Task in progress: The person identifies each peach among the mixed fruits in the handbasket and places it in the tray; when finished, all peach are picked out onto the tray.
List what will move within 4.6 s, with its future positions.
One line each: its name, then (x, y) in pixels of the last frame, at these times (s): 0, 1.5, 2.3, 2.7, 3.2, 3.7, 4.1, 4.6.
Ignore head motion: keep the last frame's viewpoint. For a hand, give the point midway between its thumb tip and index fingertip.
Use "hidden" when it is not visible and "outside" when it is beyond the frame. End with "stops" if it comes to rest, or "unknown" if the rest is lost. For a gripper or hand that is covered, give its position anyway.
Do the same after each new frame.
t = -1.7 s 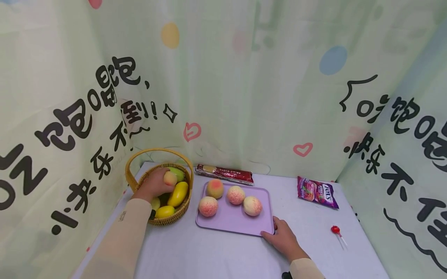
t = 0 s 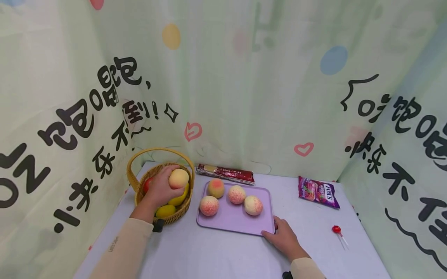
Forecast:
yellow-pink peach: (178, 179) (212, 194) (224, 202) (231, 206) (234, 211) (234, 213) stops
left hand: (189, 177) (224, 191) (235, 199) (241, 204) (243, 209) stops

